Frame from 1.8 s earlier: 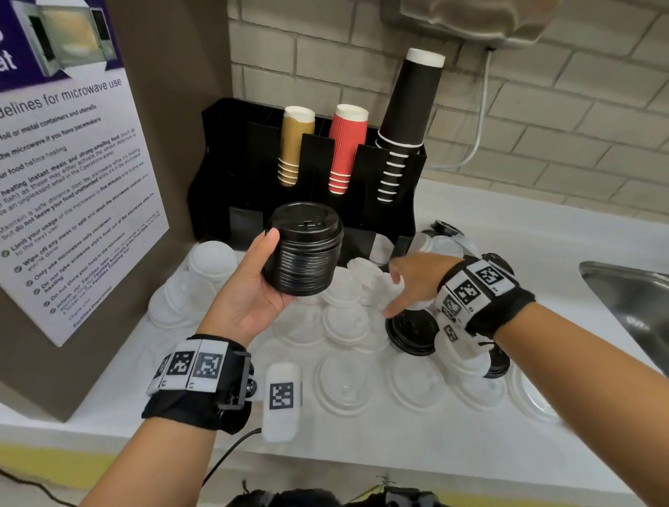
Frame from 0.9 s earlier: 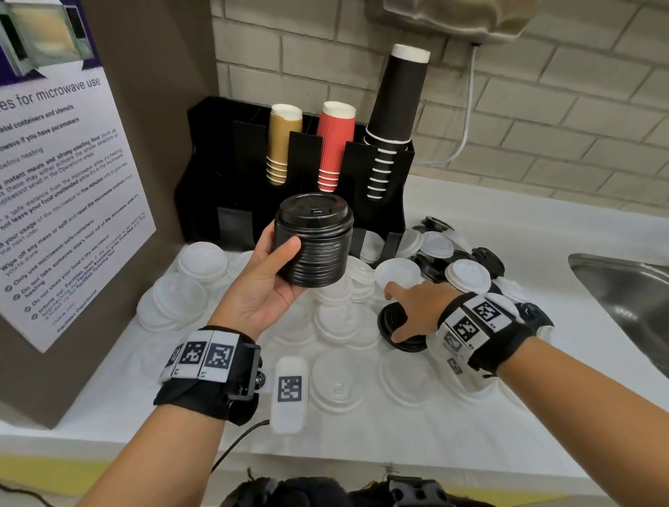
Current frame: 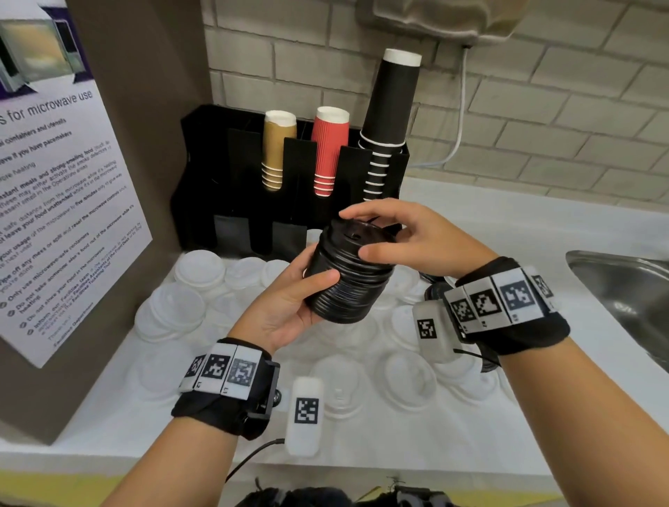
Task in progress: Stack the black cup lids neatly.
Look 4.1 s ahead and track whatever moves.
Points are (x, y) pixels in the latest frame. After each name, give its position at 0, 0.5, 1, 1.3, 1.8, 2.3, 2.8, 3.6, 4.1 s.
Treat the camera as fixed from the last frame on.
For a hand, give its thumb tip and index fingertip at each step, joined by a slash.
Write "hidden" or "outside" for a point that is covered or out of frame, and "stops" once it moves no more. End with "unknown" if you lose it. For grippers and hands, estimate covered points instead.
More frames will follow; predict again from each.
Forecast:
stack of black cup lids: (348, 274) (348, 279) (330, 264) (315, 252) (323, 253) (326, 252) (333, 255) (358, 266) (374, 269)
black cup lid: hidden hidden hidden (445, 301) (445, 301) (445, 301) (446, 298) (401, 227) (393, 239)
white cup lid: hidden (449, 356) (449, 356) (449, 356) (444, 357) (405, 305) (405, 305) (405, 305) hidden
left hand: (335, 274)/(341, 242) (343, 280)/(347, 244) (313, 257)/(329, 232) (297, 251)/(310, 228) (305, 249)/(317, 227) (308, 246)/(317, 225) (319, 257)/(327, 230) (359, 265)/(355, 240) (362, 269)/(363, 242)
right hand: (358, 248)/(342, 213) (370, 287)/(330, 231) (348, 254)/(321, 182) (450, 291)/(448, 287) (449, 360)/(451, 322) (430, 294)/(419, 272) (455, 328)/(422, 277) (389, 262)/(393, 202) (387, 267)/(376, 211)

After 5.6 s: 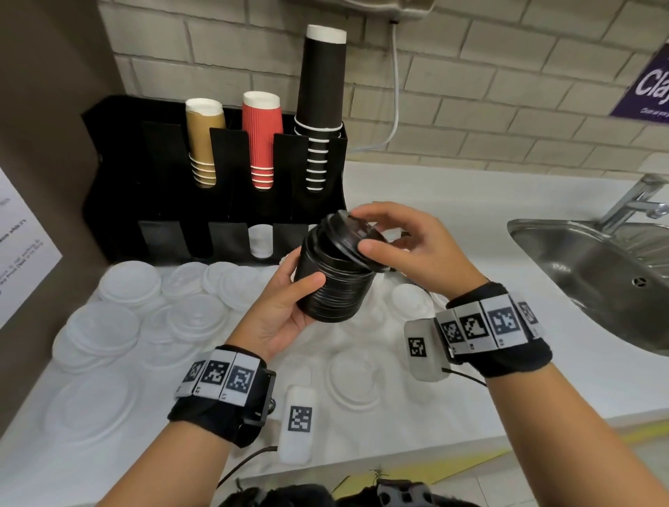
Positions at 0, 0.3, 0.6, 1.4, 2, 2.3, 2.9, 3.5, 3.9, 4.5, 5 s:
stack of black cup lids: (333, 276) (340, 278) (344, 279) (336, 258) (349, 269) (347, 281) (339, 268) (322, 248) (322, 243) (308, 240) (300, 251)
black cup lid: hidden hidden hidden (519, 358) (411, 231) (364, 245) hidden hidden hidden hidden hidden
black cup lid: hidden hidden hidden (484, 288) (484, 288) (484, 288) (484, 288) (484, 288) (485, 287) (400, 208) (280, 204)
left hand: (328, 281)/(327, 242) (332, 284)/(329, 250) (337, 289)/(335, 252) (335, 267)/(326, 235) (340, 282)/(340, 248) (336, 292)/(340, 252) (330, 282)/(329, 246) (303, 254)/(312, 227) (308, 252)/(312, 224) (296, 246)/(297, 220) (288, 264)/(287, 228)
right hand: (359, 240)/(353, 214) (349, 258)/(341, 225) (348, 267)/(345, 224) (509, 383)/(494, 323) (411, 251)/(399, 204) (361, 267)/(339, 220) (407, 212)/(403, 189) (490, 316)/(501, 275) (468, 296)/(476, 265) (400, 216)/(398, 182) (307, 223)/(288, 185)

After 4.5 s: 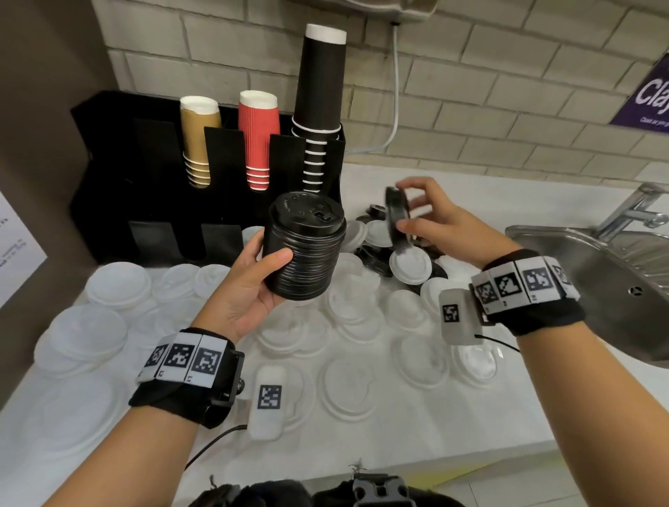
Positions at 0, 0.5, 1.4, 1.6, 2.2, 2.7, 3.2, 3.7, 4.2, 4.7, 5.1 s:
stack of black cup lids: (303, 246) (294, 257) (269, 243) (266, 244) (269, 239) (287, 247) (282, 255) (276, 261) (298, 259) (320, 267) (322, 264)
black cup lid: (397, 220) (270, 214) hidden hidden hidden hidden hidden hidden hidden hidden hidden
black cup lid: (374, 260) (374, 260) (374, 260) (374, 260) (374, 260) (377, 263) (378, 264) (381, 250) (335, 230) stops
left hand: (289, 252)/(292, 224) (281, 270)/(281, 232) (251, 253)/(254, 223) (249, 255)/(251, 224) (254, 252)/(254, 221) (283, 258)/(273, 228) (271, 264)/(269, 233) (266, 273)/(262, 237) (287, 268)/(285, 236) (312, 281)/(301, 241) (310, 277)/(301, 242)
right hand: (397, 222)/(397, 188) (301, 228)/(283, 189) (395, 286)/(398, 241) (404, 287)/(401, 246) (403, 277)/(396, 245) (362, 251)/(376, 240) (363, 255)/(376, 242) (362, 240)/(370, 223) (326, 247)/(336, 208) (326, 249)/(313, 222) (327, 254)/(316, 225)

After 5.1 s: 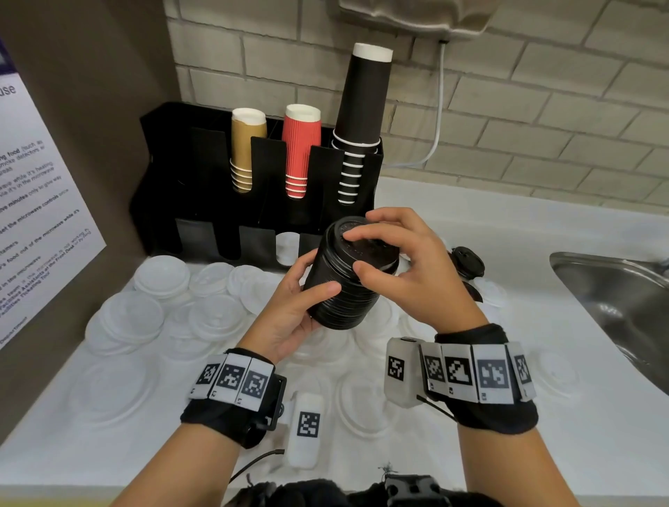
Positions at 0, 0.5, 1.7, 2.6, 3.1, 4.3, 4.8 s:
stack of black cup lids: (349, 275) (353, 275) (332, 263) (350, 270) (344, 260) (331, 251) (331, 257)
black cup lid: hidden hidden (447, 296) (367, 237) hidden hidden hidden
black cup lid: hidden hidden (437, 263) (437, 263) (437, 263) (426, 241) (375, 212)
left hand: (336, 286)/(331, 251) (341, 287)/(335, 252) (326, 279)/(318, 243) (335, 283)/(332, 249) (328, 275)/(325, 242) (318, 266)/(313, 238) (322, 269)/(314, 237)
right hand: (354, 265)/(346, 236) (355, 272)/(352, 239) (437, 300)/(451, 284) (367, 254)/(350, 208) (405, 185)/(402, 170) (419, 253)/(420, 216) (369, 234)/(366, 182)

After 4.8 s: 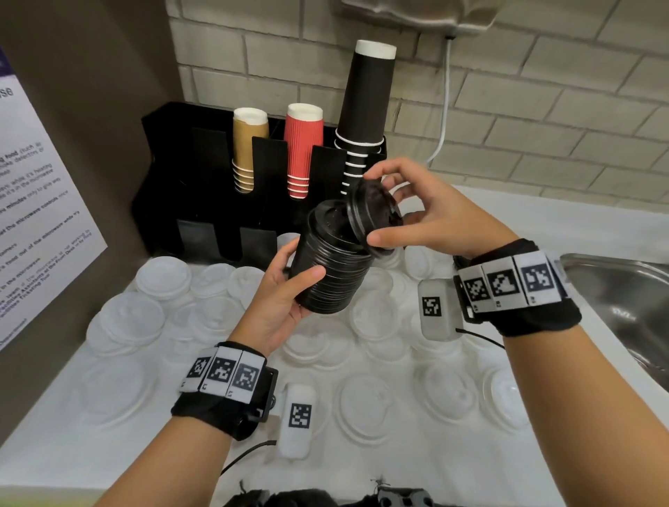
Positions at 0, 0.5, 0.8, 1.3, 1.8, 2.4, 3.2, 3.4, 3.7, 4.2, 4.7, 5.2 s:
stack of black cup lids: (331, 259) (344, 262) (349, 260) (323, 221) (321, 221) (332, 232) (344, 242) (341, 239) (317, 219) (298, 212) (295, 220) (316, 233)
black cup lid: (373, 215) (361, 227) hidden hidden hidden hidden hidden hidden hidden hidden hidden hidden
black cup lid: hidden hidden hidden (470, 261) (466, 265) (382, 175) (358, 206) hidden hidden hidden hidden hidden
black cup lid: (403, 236) (403, 236) (403, 236) (403, 236) (403, 236) (403, 236) (403, 236) (403, 236) (403, 236) (401, 236) (406, 210) (365, 176)
left hand: (321, 272)/(314, 239) (333, 277)/(324, 243) (334, 275)/(328, 242) (305, 237)/(300, 209) (306, 235)/(297, 206) (323, 243)/(308, 218) (332, 257)/(318, 226) (327, 256)/(316, 226) (300, 237)/(293, 211) (282, 227)/(273, 204) (277, 234)/(271, 211) (302, 246)/(296, 222)
right hand: (369, 237)/(366, 183) (358, 246)/(335, 196) (365, 238)/(349, 187) (452, 249)/(470, 257) (454, 258)/(466, 258) (387, 187)/(380, 142) (363, 220)/(327, 180) (358, 213)/(335, 164) (399, 213)/(394, 207) (390, 234)/(396, 230) (396, 192)/(417, 193) (365, 188)/(373, 143)

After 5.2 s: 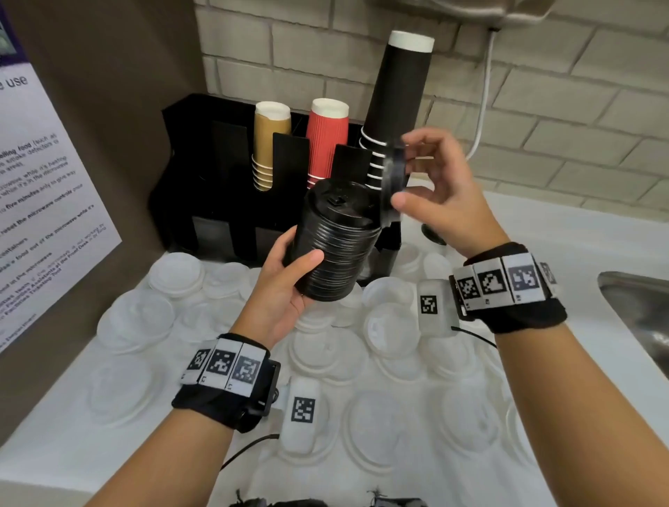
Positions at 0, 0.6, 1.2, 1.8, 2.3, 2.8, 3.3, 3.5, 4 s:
stack of black cup lids: (334, 240) (348, 249) (348, 241) (312, 199) (298, 203) (296, 209) (318, 232) (327, 243) (319, 268)
black cup lid: (393, 185) (368, 211) (367, 199) hidden hidden hidden hidden hidden hidden
black cup lid: (433, 234) hidden hidden (435, 234) (432, 226) (430, 226) (445, 207) (408, 216) (327, 233)
left hand: (319, 254)/(314, 226) (334, 266)/(323, 232) (331, 258)/(323, 228) (295, 219)/(287, 197) (279, 224)/(273, 202) (276, 227)/(271, 204) (298, 248)/(294, 225) (307, 262)/(304, 234) (301, 285)/(298, 246)
right hand: (391, 197)/(403, 147) (372, 222)/(347, 183) (359, 221)/(341, 175) (424, 228)/(430, 234) (425, 241)/(440, 232) (417, 219)/(444, 219) (453, 198)/(440, 207) (415, 225)/(417, 189) (344, 232)/(341, 205)

